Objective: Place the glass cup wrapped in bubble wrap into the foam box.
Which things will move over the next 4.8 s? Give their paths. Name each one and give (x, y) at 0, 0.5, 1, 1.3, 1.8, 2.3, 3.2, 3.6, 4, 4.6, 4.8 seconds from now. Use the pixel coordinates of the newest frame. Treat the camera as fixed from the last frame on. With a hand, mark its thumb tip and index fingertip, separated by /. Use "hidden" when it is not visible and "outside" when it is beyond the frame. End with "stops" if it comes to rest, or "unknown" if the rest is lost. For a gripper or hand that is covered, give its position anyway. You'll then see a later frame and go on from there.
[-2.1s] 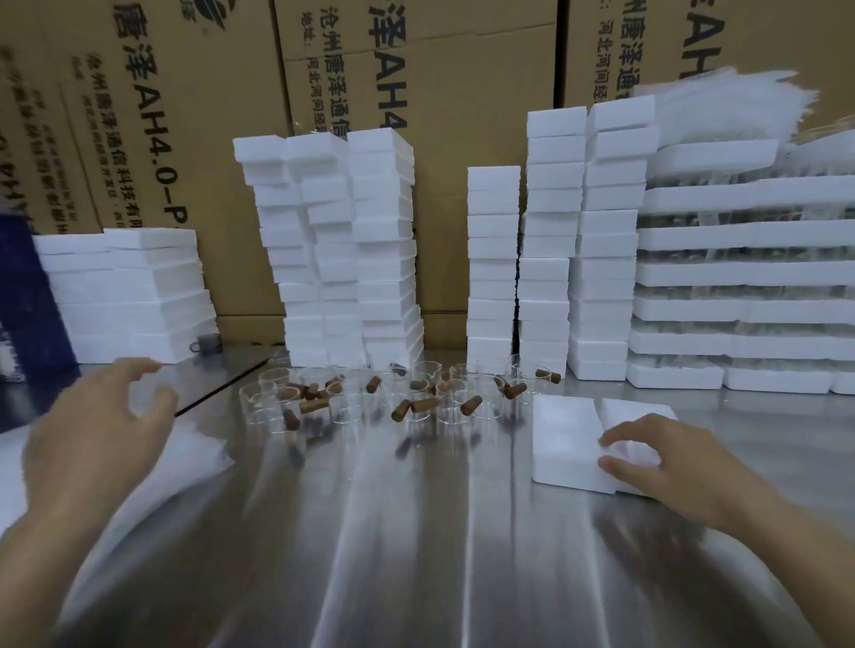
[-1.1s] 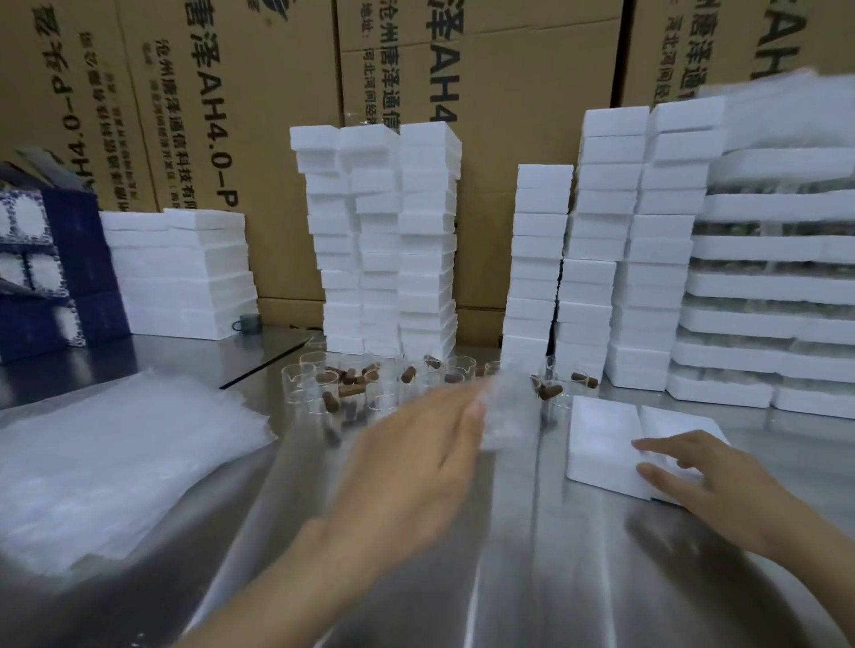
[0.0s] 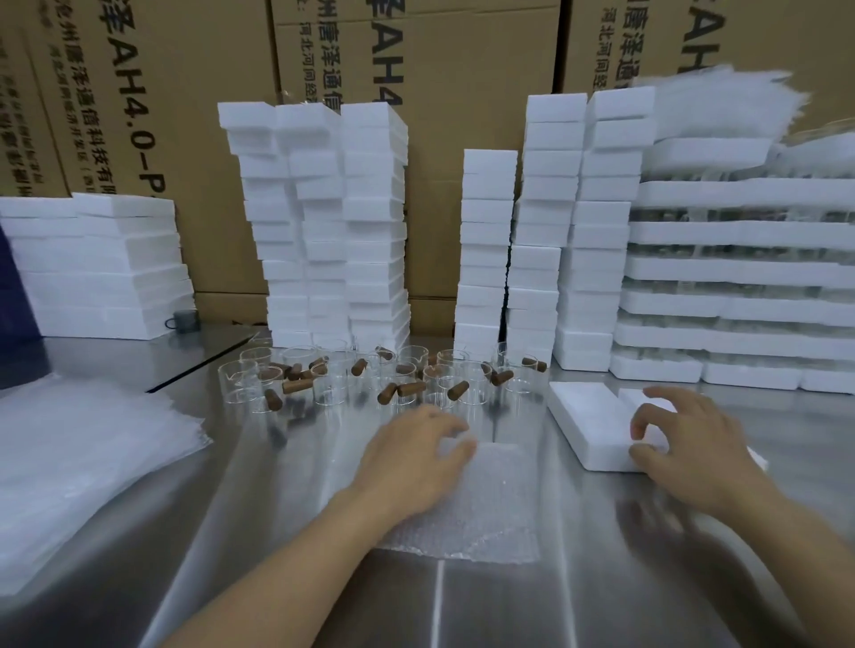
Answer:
glass cup with wooden handle: (401, 391) (401, 391) (391, 398) (386, 399) (375, 378) (486, 359) (418, 323) (419, 327) (441, 328) (510, 386) (511, 376)
left hand: (474, 432)/(469, 419) (406, 428)/(393, 390) (388, 410)/(381, 404) (386, 400)/(381, 404) (353, 385)/(366, 398) (473, 391)/(481, 406) (405, 368)/(430, 366) (415, 357)/(412, 389) (423, 351)/(438, 377) (477, 392)/(488, 420) (465, 376)/(492, 417)
right hand: (634, 450)/(633, 443) (625, 451)/(617, 435) (625, 452)/(619, 434) (624, 453)/(618, 435) (624, 454)/(619, 437) (556, 439)/(550, 432) (546, 465)/(542, 460) (545, 466)/(542, 462) (545, 468)/(542, 463) (509, 428)/(536, 359) (507, 408)/(548, 373)

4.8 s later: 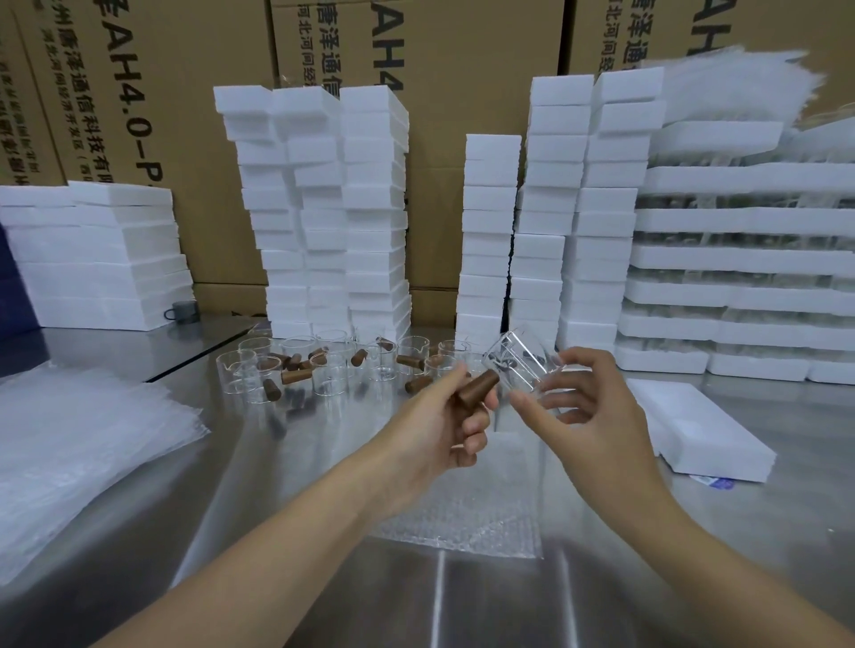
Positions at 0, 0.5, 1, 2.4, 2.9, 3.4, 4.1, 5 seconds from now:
bubble wrap pouch: (461, 500) (461, 500) (461, 500) (461, 500) (461, 500) (461, 500) (461, 500) (446, 401)
glass cup with wooden handle: (514, 363) (509, 383) (511, 388) (496, 374) (490, 376) (484, 402) (515, 375) (482, 385)
left hand: (467, 364)/(494, 405) (495, 406)/(481, 341) (516, 433)/(499, 349) (511, 405)/(481, 346) (510, 410)/(470, 338) (473, 425)/(494, 373) (489, 410)/(489, 341) (433, 368)/(448, 352)
right hand: (510, 396)/(553, 361) (536, 368)/(491, 400) (545, 386)/(470, 413) (525, 373)/(476, 409) (511, 372)/(490, 394) (498, 380)/(485, 414) (518, 396)/(506, 406) (501, 413)/(486, 422)

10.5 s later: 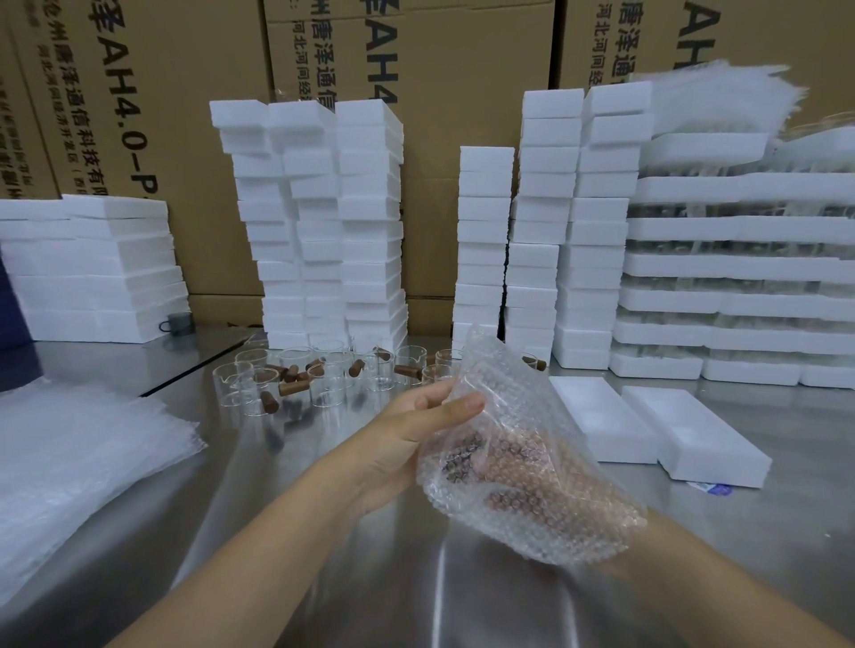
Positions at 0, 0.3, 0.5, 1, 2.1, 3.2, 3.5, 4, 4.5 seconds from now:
bubble wrap pouch: (521, 461) (504, 433) (470, 396) (478, 401) (495, 413) (487, 413) (476, 413) (480, 432) (472, 426)
glass cup with wooden handle: (484, 430) (475, 411) (453, 393) (462, 400) (474, 425) (476, 421) (473, 419) (475, 434) (472, 427)
left hand: (480, 404)/(489, 395) (465, 385)/(475, 384) (431, 354)/(437, 356) (450, 367)/(459, 368) (478, 382)/(500, 395) (486, 380)/(500, 389) (476, 377)/(495, 393) (480, 386)/(497, 407) (457, 382)/(476, 381)

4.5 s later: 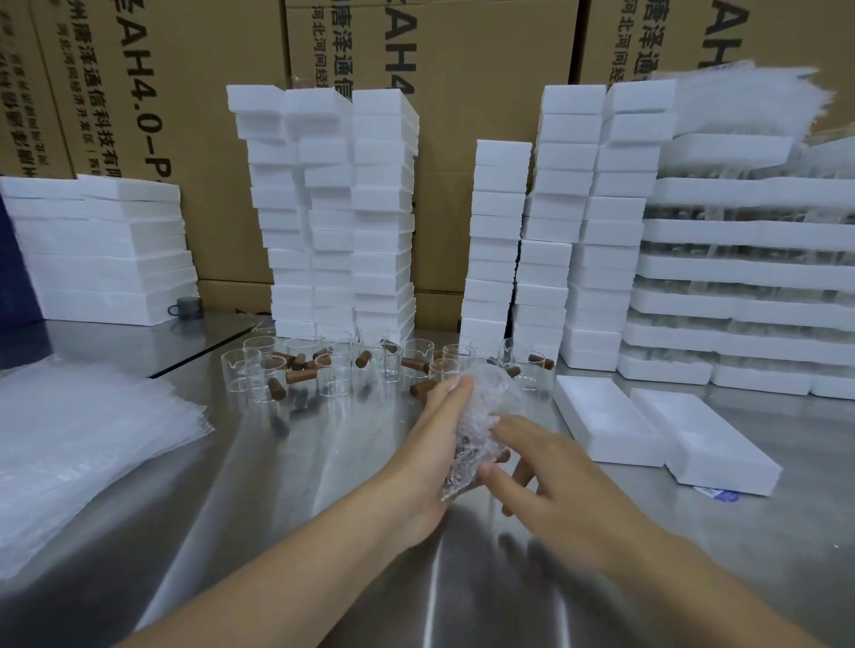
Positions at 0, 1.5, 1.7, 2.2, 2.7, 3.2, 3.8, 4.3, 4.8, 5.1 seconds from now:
bubble wrap pouch: (481, 421) (486, 416) (491, 418) (474, 418) (408, 356) (437, 366) (446, 422) stops
glass cup with wooden handle: (481, 422) (485, 419) (491, 419) (474, 418) (406, 360) (437, 366) (448, 423) (451, 430) stops
white foam box base: (608, 420) (608, 420) (608, 420) (608, 420) (592, 387) (465, 455) (472, 464) (469, 465) stops
left hand: (467, 376)/(486, 377) (485, 374)/(496, 380) (498, 383)/(492, 379) (494, 413)/(480, 405) (413, 335)/(399, 358) (455, 370)/(429, 360) (464, 438)/(445, 398) (466, 415)/(462, 389) (417, 389)/(424, 424) (411, 423)/(439, 413)
right hand: (476, 464)/(475, 453) (507, 429)/(501, 385) (524, 429)/(496, 390) (549, 418)/(545, 380) (574, 430)/(582, 417) (533, 493)/(529, 473) (532, 487)/(525, 469) (533, 489)/(509, 457) (529, 489)/(490, 429) (528, 487)/(494, 427)

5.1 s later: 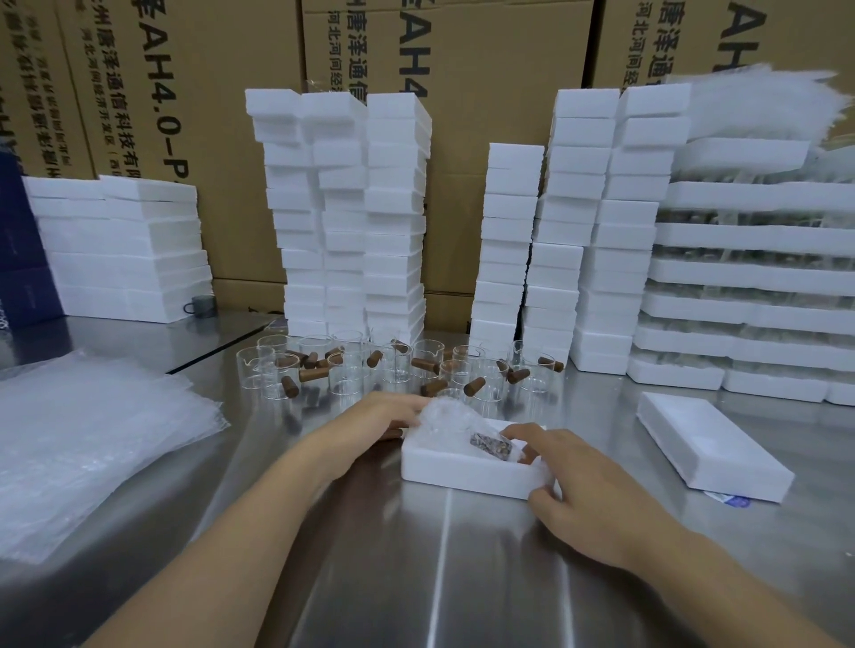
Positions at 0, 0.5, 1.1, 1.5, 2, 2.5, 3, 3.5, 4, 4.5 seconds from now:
white foam box lid: (713, 444) (713, 444) (713, 444) (713, 444) (713, 444) (713, 444) (713, 444) (679, 425) (506, 353) (451, 331)
left hand: (422, 422)/(449, 413) (414, 421)/(422, 413) (451, 436)/(456, 393) (453, 434)/(456, 392) (454, 433)/(453, 392) (452, 432)/(449, 395) (457, 433)/(448, 396) (419, 377)/(423, 380) (452, 389)/(452, 318) (413, 316)/(407, 300)
right hand: (538, 487)/(504, 428) (538, 487)/(503, 428) (542, 488)/(498, 436) (529, 481)/(498, 433) (514, 449)/(516, 460) (515, 452)/(520, 465) (522, 444)/(526, 443) (678, 448)/(679, 418) (550, 410)/(533, 380) (562, 406)/(598, 321)

